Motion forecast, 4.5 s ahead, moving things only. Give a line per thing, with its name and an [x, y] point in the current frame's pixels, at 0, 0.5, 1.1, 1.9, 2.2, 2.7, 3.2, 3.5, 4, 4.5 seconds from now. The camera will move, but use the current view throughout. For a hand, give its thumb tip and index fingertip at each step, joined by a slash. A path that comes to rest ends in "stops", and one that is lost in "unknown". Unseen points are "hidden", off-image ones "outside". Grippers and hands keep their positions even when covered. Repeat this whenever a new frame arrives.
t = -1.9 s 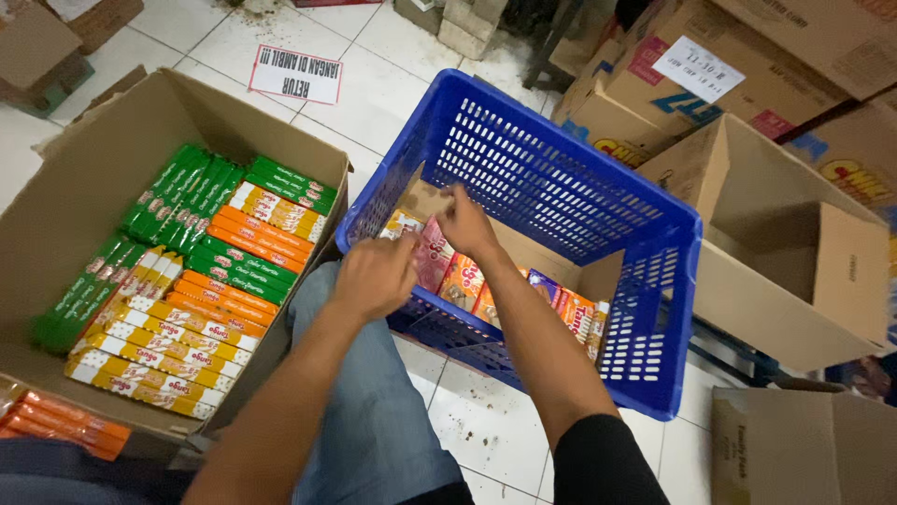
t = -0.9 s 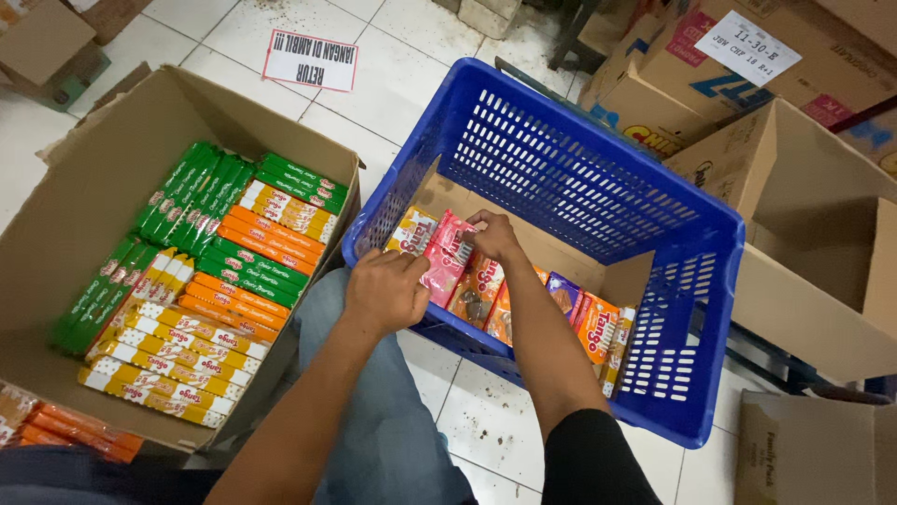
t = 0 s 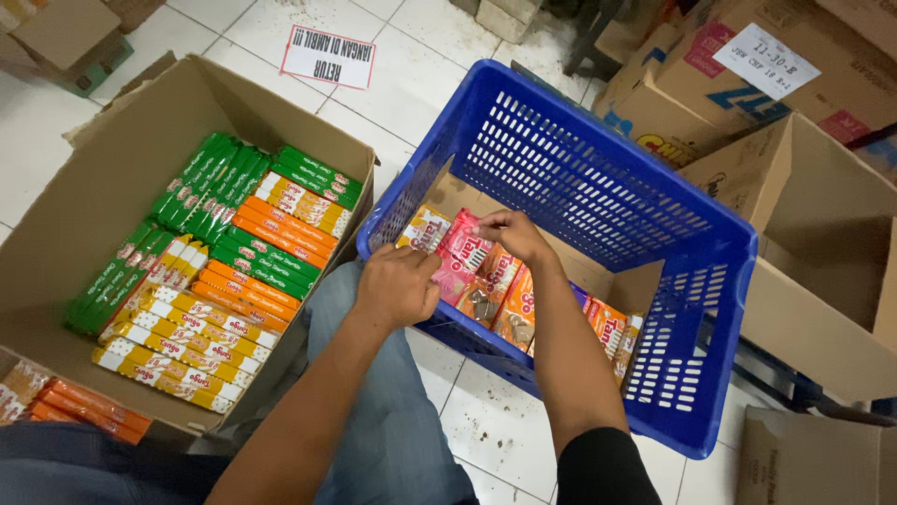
bunch of pink wafer packs: [460, 255] [453, 252] [450, 244] [477, 212] [505, 163] [116, 267] [206, 303] [223, 298] stops
left hand: [433, 280]/[433, 273] [430, 285]/[431, 268] [430, 288]/[425, 269] [379, 284]/[379, 266] [216, 351]/[212, 307] [199, 377]/[190, 331] [204, 377]/[192, 331] [202, 378]/[190, 330] [204, 377]/[194, 332] [200, 377]/[200, 334]
right hand: [475, 235]/[475, 227] [464, 249]/[464, 230] [464, 237]/[464, 245] [500, 204]/[509, 202] [547, 159]/[539, 132] [130, 277]/[148, 214] [193, 304]/[210, 267] [230, 296]/[230, 268] stops

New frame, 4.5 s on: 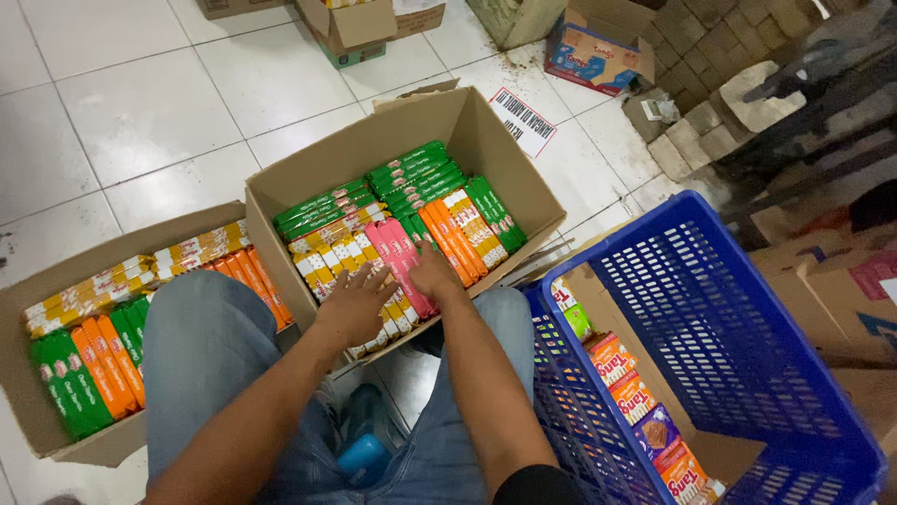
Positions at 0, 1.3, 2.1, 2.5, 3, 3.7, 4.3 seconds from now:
bunch of orange wafer packs: [611, 361] [611, 361] [598, 372] [617, 364] [733, 338] [687, 264] [431, 232]
left hand: [381, 317]/[393, 284] [665, 394]/[681, 383] [597, 382]/[603, 347] [620, 384]/[613, 332] [749, 379]/[721, 296] [421, 306]/[431, 275] [415, 306]/[420, 276]
right hand: [415, 269]/[418, 246] [636, 385]/[635, 373] [706, 386]/[689, 385] [708, 382]/[690, 383] [719, 341]/[746, 329] [634, 281]/[735, 261] [425, 252]/[442, 215]

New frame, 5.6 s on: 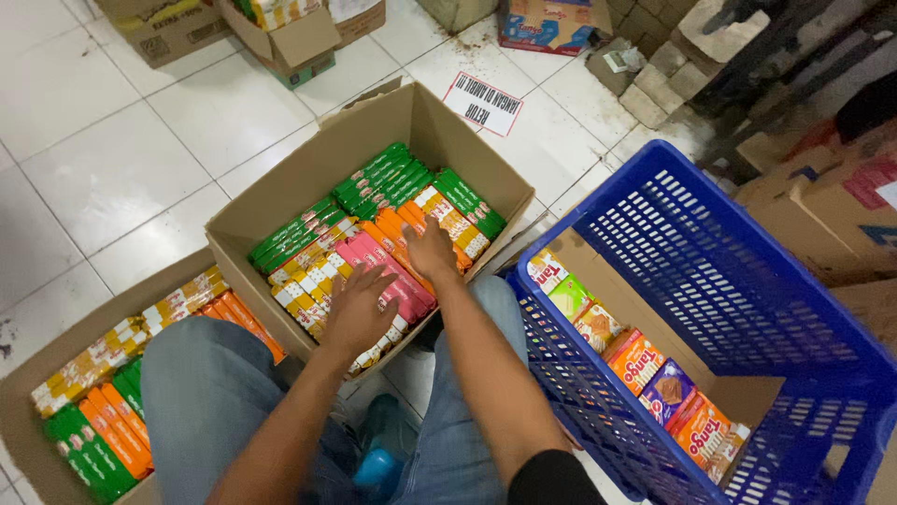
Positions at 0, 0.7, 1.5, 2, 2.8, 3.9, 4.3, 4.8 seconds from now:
bunch of orange wafer packs: [634, 361] [634, 361] [629, 375] [649, 373] [715, 304] [442, 225] stops
left hand: [397, 302]/[397, 279] [625, 341]/[619, 320] [619, 339]/[604, 332] [621, 336]/[607, 330] [639, 332]/[659, 261] [428, 236]/[461, 213] [457, 248]/[465, 231] [469, 265]/[475, 231]
right hand: [404, 223]/[425, 219] [681, 313]/[679, 297] [642, 356]/[649, 349] [658, 361]/[664, 348] [698, 327]/[738, 283] [421, 305]/[424, 289] [424, 294]/[427, 283] [425, 291]/[427, 279]

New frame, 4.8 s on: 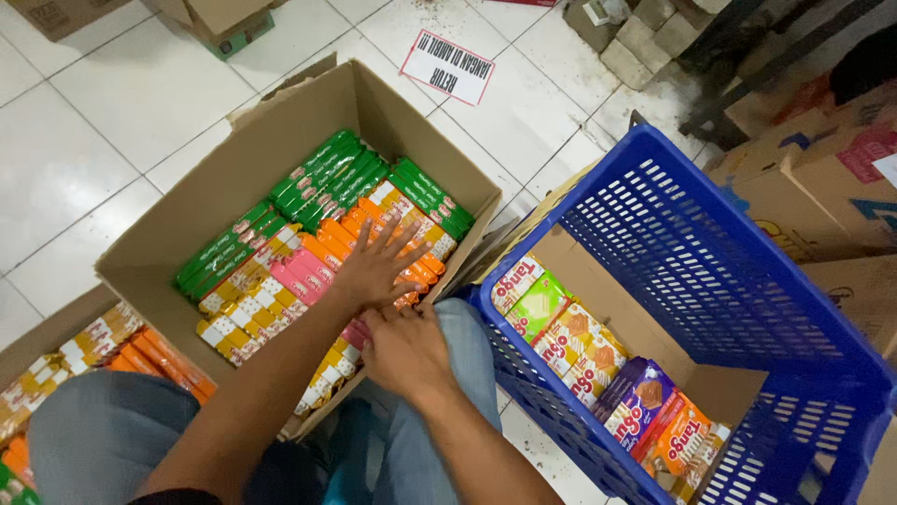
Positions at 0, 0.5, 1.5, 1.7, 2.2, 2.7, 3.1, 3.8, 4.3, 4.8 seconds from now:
bunch of purple wafer packs: [632, 401] [632, 401] [632, 401] [636, 425] [622, 410] [604, 393] [615, 390] [676, 271] [375, 163] [420, 206]
left hand: [424, 287]/[430, 244] [381, 330]/[407, 287] [592, 393]/[579, 376] [595, 396]/[584, 375] [597, 391]/[585, 372] [595, 389]/[585, 370] [592, 388]/[580, 367] [612, 319]/[712, 305] [358, 186]/[408, 156] [408, 229]/[448, 201]
right hand: [363, 343]/[368, 320] [348, 351]/[351, 342] [661, 398]/[684, 385] [681, 404]/[689, 401] [631, 392]/[660, 375] [602, 394]/[628, 389] [598, 401]/[636, 388] [683, 303]/[752, 306] [353, 311]/[371, 287] [392, 283]/[401, 251]

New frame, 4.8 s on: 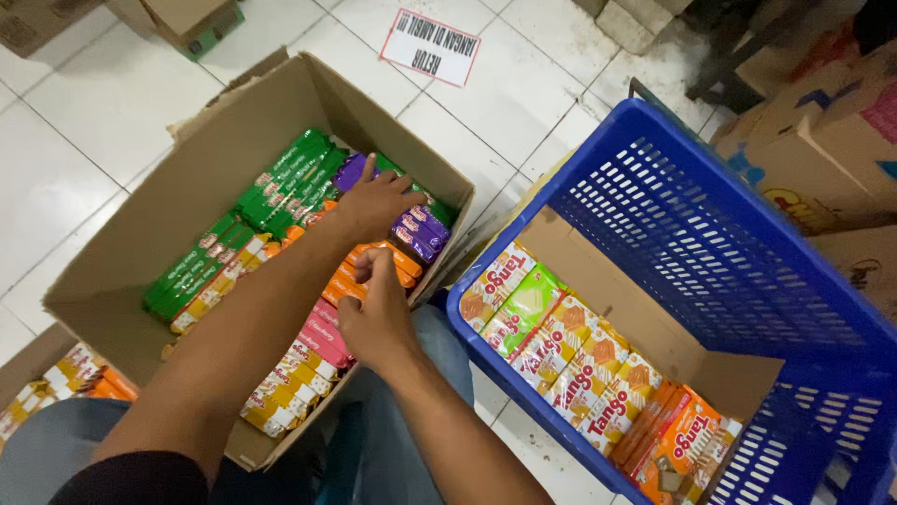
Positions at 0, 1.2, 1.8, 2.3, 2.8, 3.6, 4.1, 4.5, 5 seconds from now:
bunch of orange wafer packs: [673, 442] [673, 442] [673, 442] [692, 461] [685, 457] [683, 419] [521, 263] [357, 153] [410, 181]
left hand: [382, 233]/[422, 199] [393, 296]/[403, 262] [616, 450]/[639, 406] [615, 437]/[593, 402] [623, 436]/[605, 402] [608, 432]/[590, 393] [514, 273]/[603, 236] [311, 162]/[348, 118] [382, 191]/[409, 156]
right hand: [352, 303]/[359, 266] [339, 294]/[337, 277] [669, 374]/[686, 356] [665, 448]/[669, 441] [642, 436]/[685, 443] [646, 424]/[689, 395] [529, 303]/[596, 312] [477, 177]/[487, 144] [477, 175]/[475, 148]

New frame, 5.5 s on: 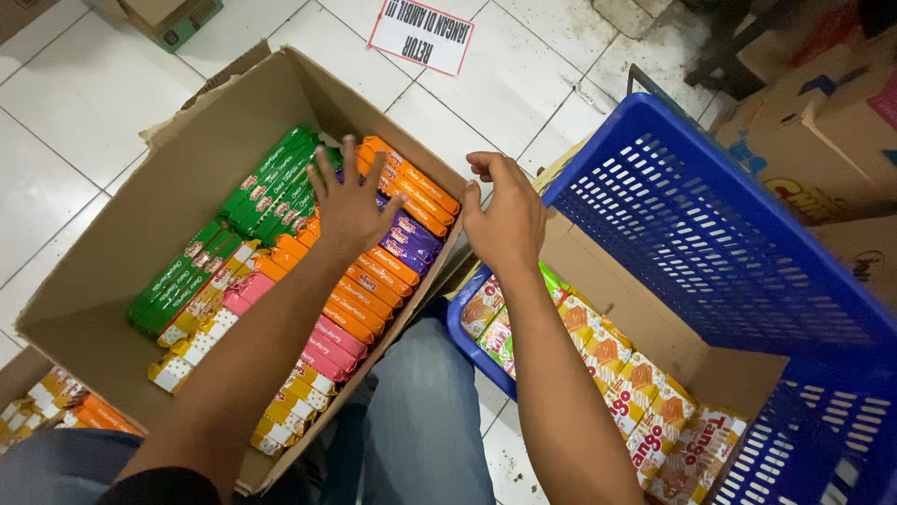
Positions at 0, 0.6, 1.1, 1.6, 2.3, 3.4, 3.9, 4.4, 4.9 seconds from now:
yellow and white wafer pack: [484, 304] [484, 304] [484, 304] [484, 304] [484, 304] [497, 279] [520, 279] [640, 359] [100, 291]
left hand: [404, 192]/[380, 155] [374, 184]/[356, 142] [364, 164]/[364, 155] [509, 305]/[503, 229] [591, 426]/[589, 384] [542, 363]/[524, 361] [531, 365]/[517, 343] [422, 422]/[405, 343] [76, 323]/[71, 277]
right hand: [474, 186]/[471, 162] [471, 185]/[469, 164] [468, 183]/[466, 165] [520, 178]/[552, 142] [692, 428]/[708, 411] [508, 278]/[526, 253] [522, 288]/[527, 273] [718, 359]/[753, 319] [139, 298]/[100, 222]

